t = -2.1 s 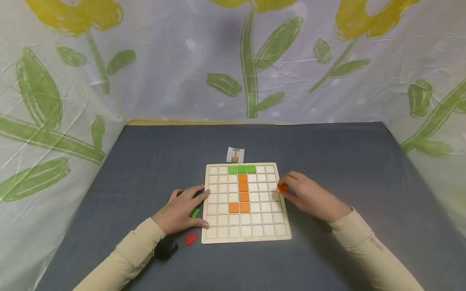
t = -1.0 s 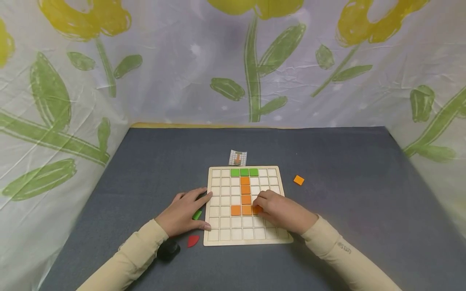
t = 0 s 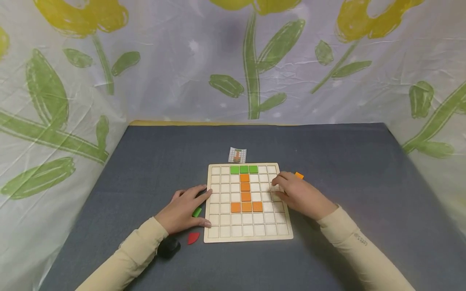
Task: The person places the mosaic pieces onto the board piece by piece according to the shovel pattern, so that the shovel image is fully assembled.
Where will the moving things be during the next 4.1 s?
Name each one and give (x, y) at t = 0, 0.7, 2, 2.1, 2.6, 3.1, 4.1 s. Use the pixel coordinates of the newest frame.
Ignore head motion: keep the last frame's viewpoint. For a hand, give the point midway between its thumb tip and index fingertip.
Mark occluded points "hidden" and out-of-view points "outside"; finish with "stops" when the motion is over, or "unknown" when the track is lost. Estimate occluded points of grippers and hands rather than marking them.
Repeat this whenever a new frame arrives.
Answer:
orange square tile: (299, 175) (298, 176) (283, 183) (275, 189) (251, 216) (247, 219) (246, 219)
right hand: (268, 190) (289, 178) (275, 184) (268, 190) (245, 216) (241, 219) (241, 218)

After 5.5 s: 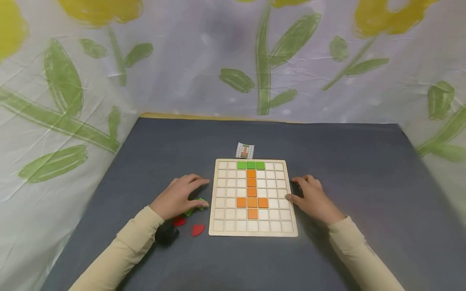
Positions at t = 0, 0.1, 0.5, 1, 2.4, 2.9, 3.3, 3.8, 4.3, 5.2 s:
green square tile: hidden hidden (178, 206) (177, 203) (239, 211) (242, 213) stops
green square tile: (189, 213) (189, 213) (189, 213) (189, 213) (189, 213) (189, 213) (189, 213) (189, 213) (189, 208) (220, 195)
left hand: (204, 193) (199, 195) (187, 209) (175, 205) (235, 211) (239, 213) (232, 207) (192, 207) (189, 209) (219, 195)

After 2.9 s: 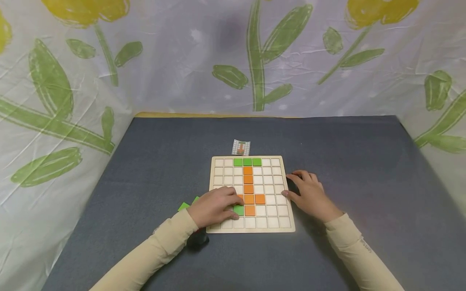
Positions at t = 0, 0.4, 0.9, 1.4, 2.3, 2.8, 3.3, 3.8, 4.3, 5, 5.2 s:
green square tile: (183, 207) (183, 207) (183, 207) (184, 207) (215, 193) (253, 206) (260, 211) stops
left hand: (236, 211) (228, 205) (188, 206) (186, 208) (215, 193) (252, 206) (258, 211) (257, 210) (206, 195) (196, 202) (199, 202)

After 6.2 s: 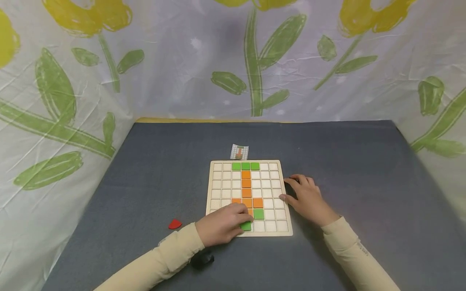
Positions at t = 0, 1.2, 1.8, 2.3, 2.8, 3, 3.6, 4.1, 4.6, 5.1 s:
red quarter-circle tile: (175, 224) (175, 224) (175, 224) (178, 222) (213, 218) (230, 224) (237, 225) stops
left hand: (243, 225) (227, 213) (178, 225) (180, 223) (213, 220) (228, 225) (237, 225) (237, 225) (199, 222) (193, 234)

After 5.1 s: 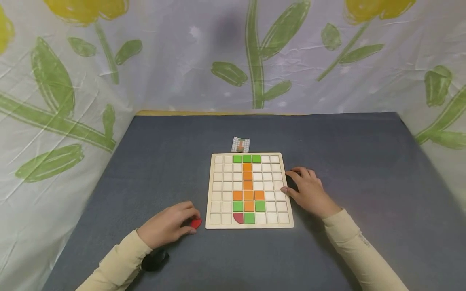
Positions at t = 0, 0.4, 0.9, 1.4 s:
red quarter-circle tile: (196, 223) (202, 207) (247, 209) (262, 218)
left hand: (194, 226) (202, 210) (245, 210) (259, 219)

